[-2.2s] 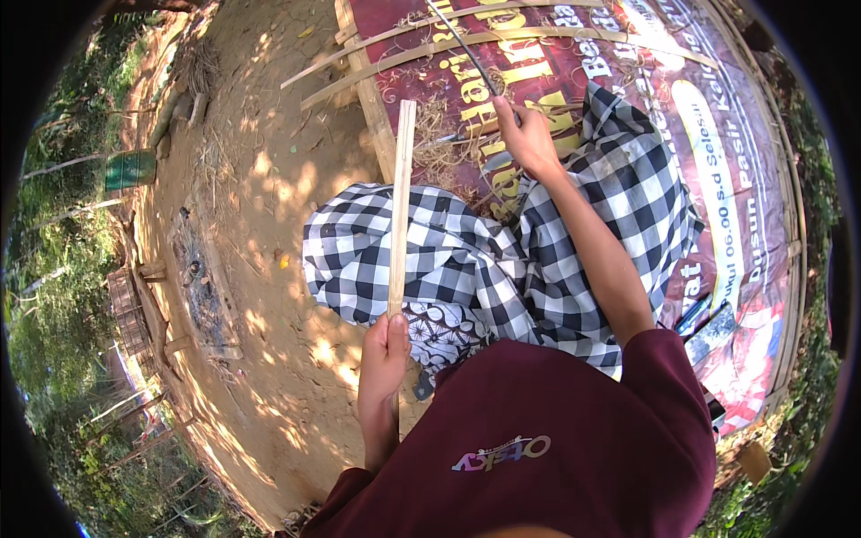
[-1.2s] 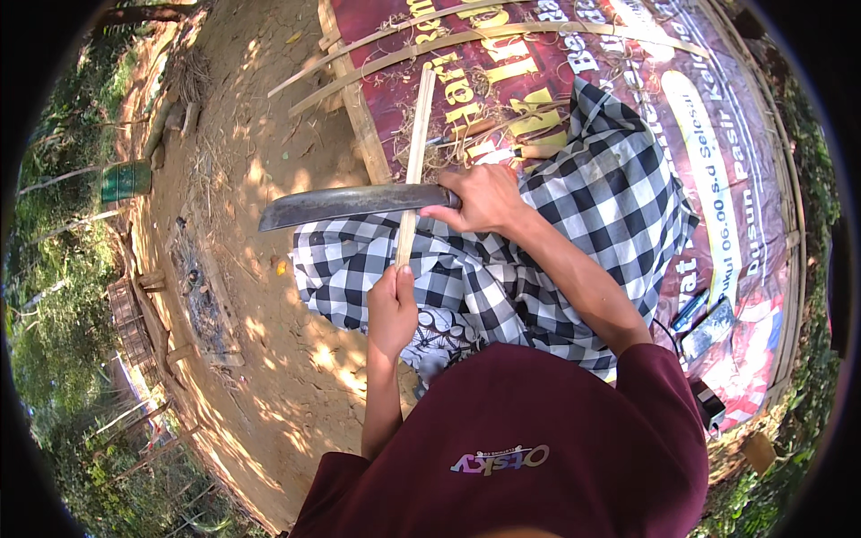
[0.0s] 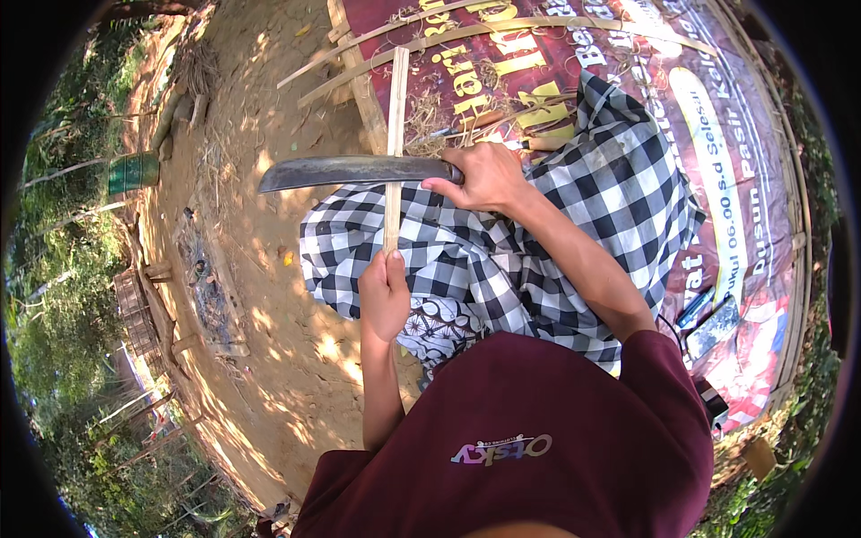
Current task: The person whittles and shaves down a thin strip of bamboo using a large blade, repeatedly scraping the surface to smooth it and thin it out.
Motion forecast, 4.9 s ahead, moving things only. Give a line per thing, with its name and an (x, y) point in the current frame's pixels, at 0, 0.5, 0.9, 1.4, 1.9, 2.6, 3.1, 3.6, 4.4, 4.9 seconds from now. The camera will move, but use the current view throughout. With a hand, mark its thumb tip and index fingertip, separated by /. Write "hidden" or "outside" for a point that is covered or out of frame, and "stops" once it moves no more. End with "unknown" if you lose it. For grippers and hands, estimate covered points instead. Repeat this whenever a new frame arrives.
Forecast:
thin bamboo strip: (393, 215) (404, 201) (404, 226) (403, 232) (408, 243) (399, 222) (396, 207) (394, 232) (385, 264) (397, 239)
machete with wooden handle: (379, 169) (378, 237) (385, 191) (383, 150) (406, 130) (400, 128) (379, 238) (415, 96) (506, 45) (368, 224)
left hand: (395, 254)/(403, 273) (404, 267)/(409, 288) (404, 272)/(410, 293) (403, 284)/(405, 303) (406, 298)/(410, 319) (391, 249)/(420, 266) (401, 257)/(413, 276) (391, 255)/(404, 278) (382, 305)/(391, 332) (384, 257)/(399, 292)
right hand: (424, 192)/(456, 173) (418, 240)/(447, 200) (430, 196)/(463, 169) (428, 168)/(463, 154) (447, 146)/(481, 137) (442, 166)/(466, 166) (424, 242)/(449, 206) (450, 144)/(461, 156) (512, 69)/(522, 95) (418, 226)/(443, 202)

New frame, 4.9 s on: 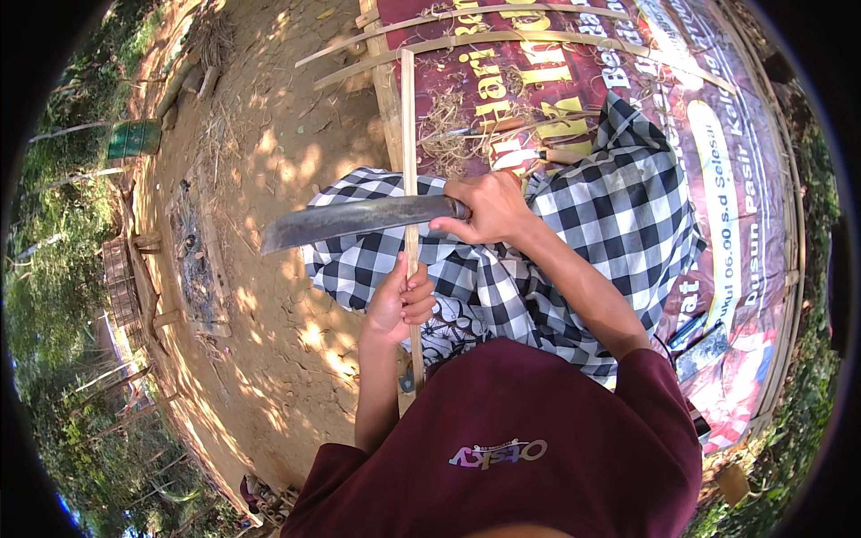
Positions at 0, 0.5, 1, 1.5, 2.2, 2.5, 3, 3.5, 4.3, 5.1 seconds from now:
thin bamboo strip: (412, 233) (416, 225) (415, 254) (434, 234) (433, 243) (401, 252) (409, 215) (415, 178) (398, 221) (399, 200)
machete with wooden handle: (383, 214) (411, 166) (393, 244) (426, 138) (430, 170) (564, 42) (400, 161) (402, 207) (425, 107) (387, 227)
left hand: (396, 249)/(408, 286) (411, 243)/(421, 276) (411, 262)/(421, 290) (436, 265)/(436, 290) (428, 294)/(428, 311) (398, 300)/(408, 326) (402, 240)/(426, 270) (405, 225)/(417, 256) (396, 253)/(406, 275) (405, 240)/(417, 245)
right hand: (435, 222)/(461, 202) (451, 182)/(481, 158) (437, 241)/(462, 211) (460, 156)/(494, 144) (471, 179)/(504, 156) (556, 75)/(558, 109) (450, 196)/(470, 185) (449, 214)/(477, 177) (468, 154)/(480, 152) (435, 238)/(458, 208)

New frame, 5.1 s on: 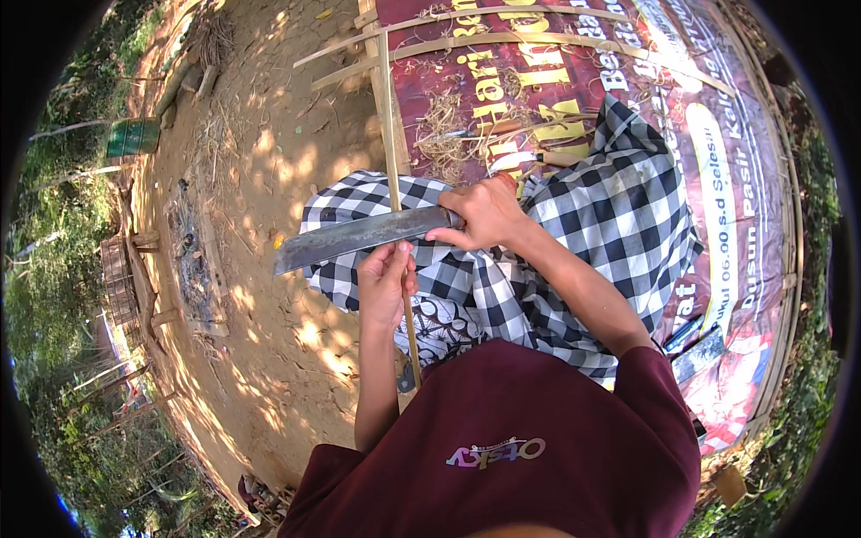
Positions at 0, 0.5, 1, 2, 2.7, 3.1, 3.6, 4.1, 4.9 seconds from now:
thin bamboo strip: (396, 202) (405, 200) (366, 246) (406, 196) (381, 209) (398, 251) (388, 221) (398, 213) (367, 224)
machete with wooden handle: (383, 229) (388, 232) (590, 41) (392, 168) (384, 138) (494, 52) (393, 135) (388, 161) (419, 88)
left hand: (401, 242)/(413, 247) (413, 262)/(419, 264) (378, 292)/(385, 293) (412, 208)/(413, 205) (384, 243)/(381, 231) (395, 291)/(396, 281) (389, 254)/(386, 245) (399, 239)/(399, 235) (390, 254)/(404, 250)
right hand: (431, 239)/(454, 209) (433, 238)/(456, 203) (591, 72)/(564, 99) (440, 186)/(463, 158) (436, 176)/(456, 169) (503, 92)/(515, 118) (443, 171)/(460, 171) (438, 179)/(464, 161) (459, 148)/(472, 157)

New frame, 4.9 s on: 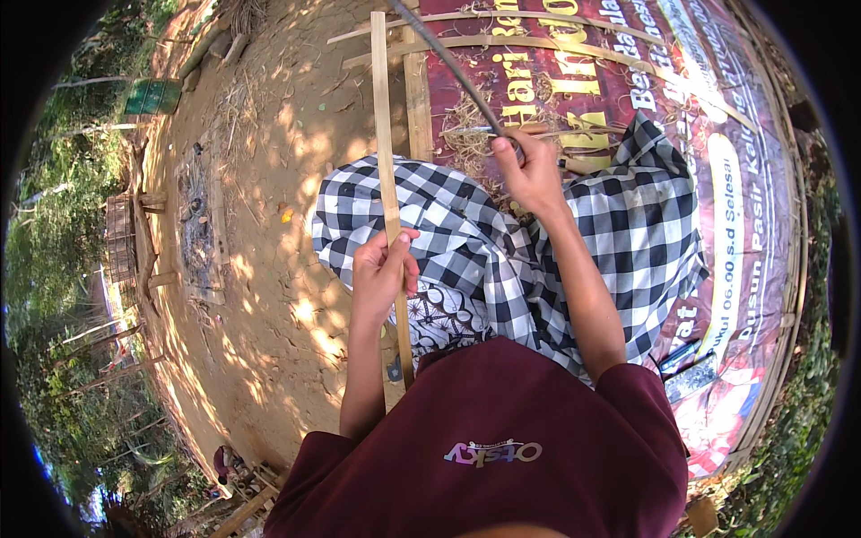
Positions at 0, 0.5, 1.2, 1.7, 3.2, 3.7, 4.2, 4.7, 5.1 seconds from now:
thin bamboo strip: (389, 202) (410, 175) (345, 232) (403, 199) (417, 207) (410, 212) (372, 226) (410, 217) (417, 221)
machete with wooden handle: (460, 77) (373, 202) (627, 54) (381, 166) (388, 170) (395, 190) (551, 66) (385, 195) (402, 199)
left hand: (408, 235)/(421, 233) (414, 222)/(424, 240) (351, 266)/(360, 287) (388, 220)/(409, 253) (402, 240)/(413, 280) (409, 234)/(406, 257) (370, 255)/(390, 289) (402, 235)/(420, 265) (407, 248)/(414, 282)
right hand: (492, 140)/(501, 152) (425, 226)/(455, 205) (617, 93)/(596, 121) (441, 198)/(472, 188) (445, 201)/(477, 188) (443, 198)/(484, 175) (557, 97)/(558, 123) (440, 213)/(468, 188) (456, 185)/(497, 158)

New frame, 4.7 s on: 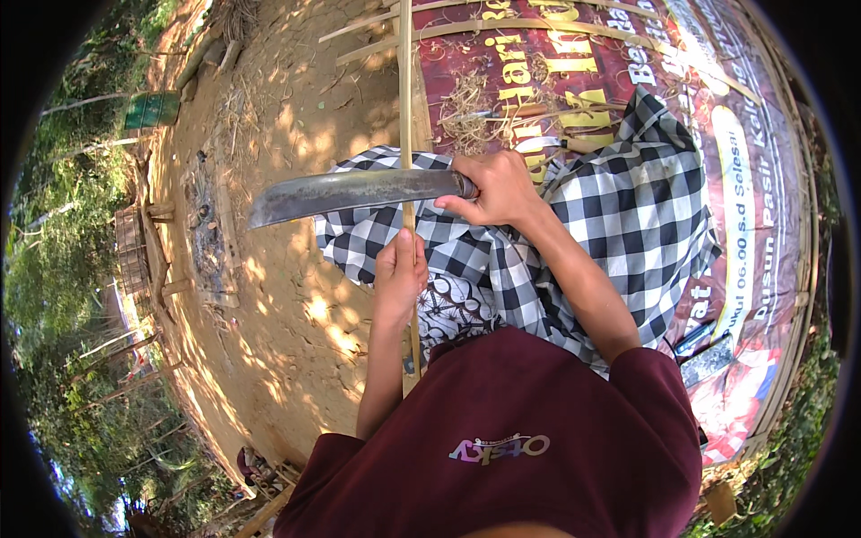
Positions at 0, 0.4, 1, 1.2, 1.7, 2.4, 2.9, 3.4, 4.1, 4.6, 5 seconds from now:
thin bamboo strip: (408, 208) (414, 212) (392, 191) (414, 159) (386, 143) (421, 119) (388, 238) (448, 208) (426, 156) (423, 168) (430, 198)
machete with wooden handle: (381, 188) (398, 192) (592, 13) (496, 34) (353, 187) (400, 165) (694, 37) (484, 20) (390, 53) (367, 157) (463, 27)
left hand: (401, 227)/(421, 256) (406, 240)/(416, 274) (395, 236)/(418, 245) (411, 211)/(437, 199) (386, 198)/(412, 202) (421, 180)/(437, 201) (390, 284)/(402, 303) (447, 255)/(451, 264) (418, 158)/(433, 179) (426, 158)/(440, 176) (440, 216)/(448, 243)
right hand: (437, 202)/(465, 175) (451, 173)/(492, 143) (591, 40)/(568, 69) (498, 76)/(503, 100) (433, 198)/(454, 155) (456, 167)/(501, 124) (677, 49)/(649, 67) (464, 79)/(482, 98) (448, 113)/(466, 117) (432, 166)/(456, 128) (519, 72)/(538, 85)

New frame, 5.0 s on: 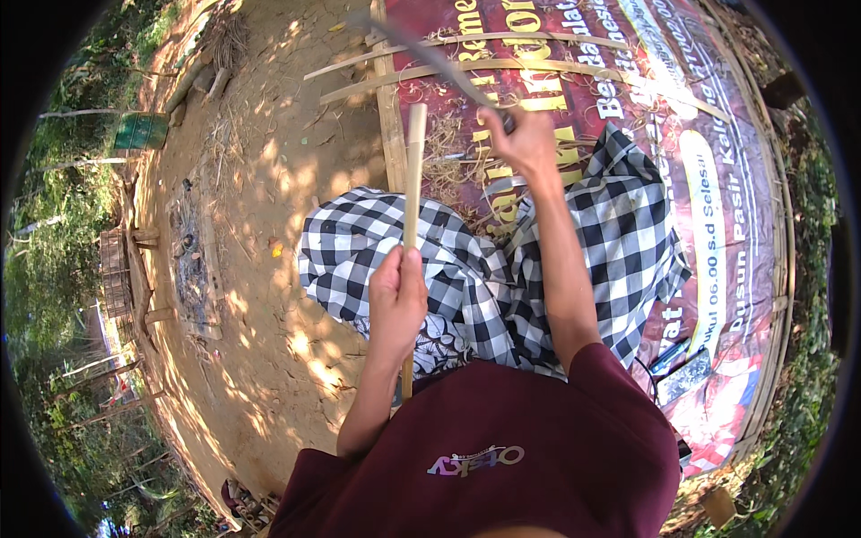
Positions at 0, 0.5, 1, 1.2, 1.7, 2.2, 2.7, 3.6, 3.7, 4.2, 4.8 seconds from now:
thin bamboo strip: (410, 239) (389, 254) (391, 247) (378, 219) (390, 233) (399, 219) (278, 239) (410, 176) (407, 185) (396, 231) (387, 229)
machete with wooden handle: (447, 70) (472, 53) (324, 153) (321, 155) (329, 214) (373, 189) (684, 82) (345, 144) (339, 156) (337, 207) (356, 203)
left hand: (420, 256)/(427, 281) (390, 261)/(405, 268) (363, 204)/(402, 221) (356, 182)/(378, 205) (376, 210)/(382, 257) (393, 201)/(393, 252) (264, 216)/(284, 266) (410, 145)/(415, 189) (411, 157)/(416, 201) (391, 202)/(403, 240) (385, 218)/(395, 264)
right hand: (497, 115)/(516, 126) (495, 100)/(499, 127) (403, 195)/(422, 186) (404, 197)/(424, 179) (414, 231)/(451, 188) (427, 194)/(471, 152) (659, 86)/(630, 95) (432, 175)/(474, 143) (429, 186)/(473, 150) (431, 214)/(471, 165) (419, 202)/(458, 161)

